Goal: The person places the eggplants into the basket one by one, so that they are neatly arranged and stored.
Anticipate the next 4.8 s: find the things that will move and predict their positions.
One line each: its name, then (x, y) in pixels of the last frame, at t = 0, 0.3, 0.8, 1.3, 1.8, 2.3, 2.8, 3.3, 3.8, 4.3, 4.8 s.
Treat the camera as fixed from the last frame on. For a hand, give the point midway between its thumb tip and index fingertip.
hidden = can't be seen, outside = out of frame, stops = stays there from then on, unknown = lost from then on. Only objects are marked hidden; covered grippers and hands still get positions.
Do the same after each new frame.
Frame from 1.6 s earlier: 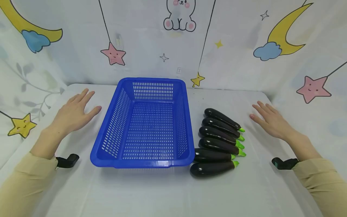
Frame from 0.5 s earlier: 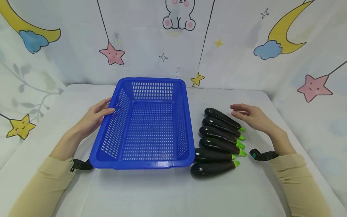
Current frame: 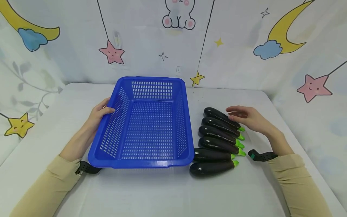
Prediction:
dark purple eggplant: (222, 118) (221, 117) (222, 116) (222, 114) (218, 109) (211, 99) (204, 92) (187, 87) (169, 85) (155, 85) (147, 90)
right hand: (230, 114) (228, 118) (228, 118) (227, 115) (224, 111) (218, 100) (210, 92) (194, 86) (176, 83) (161, 83) (152, 88)

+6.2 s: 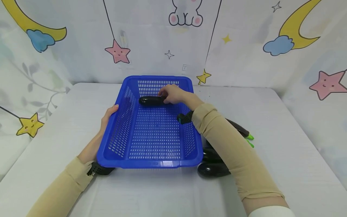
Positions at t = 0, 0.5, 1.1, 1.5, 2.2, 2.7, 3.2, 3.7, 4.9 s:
right hand: (162, 98) (161, 100) (159, 100) (159, 101) (157, 102) (156, 99) (160, 87) (176, 79) (223, 114)

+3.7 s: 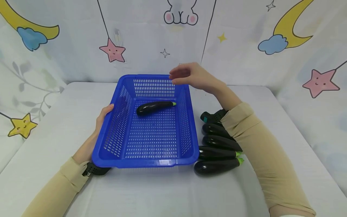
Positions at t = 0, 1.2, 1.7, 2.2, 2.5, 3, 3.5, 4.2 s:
right hand: (172, 78) (219, 112) (226, 117) (224, 120) stops

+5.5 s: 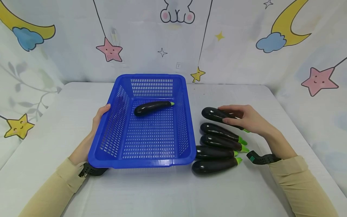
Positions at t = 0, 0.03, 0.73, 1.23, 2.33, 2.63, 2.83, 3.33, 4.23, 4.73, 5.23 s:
dark purple eggplant: (222, 117) (222, 117) (217, 111) (198, 106) (175, 102) (173, 103) (170, 103) (165, 101) (146, 96) (148, 106) (147, 106)
right hand: (223, 115) (223, 115) (219, 109) (197, 104) (172, 101) (169, 100) (166, 101) (161, 98) (140, 95) (142, 103) (141, 104)

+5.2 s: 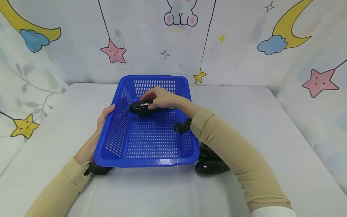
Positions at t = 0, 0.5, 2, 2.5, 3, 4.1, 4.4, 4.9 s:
dark purple eggplant: (150, 106) (150, 109) (155, 111) stops
right hand: (145, 105) (146, 107) (151, 109) (152, 107) (152, 105) (150, 101) (153, 96) (169, 90)

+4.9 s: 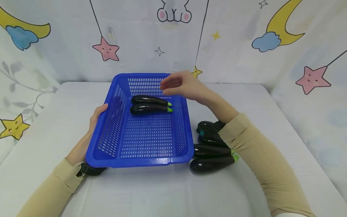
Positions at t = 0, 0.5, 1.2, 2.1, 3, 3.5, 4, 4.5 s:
right hand: (163, 88) (181, 97) (206, 113) (217, 125) (217, 128) stops

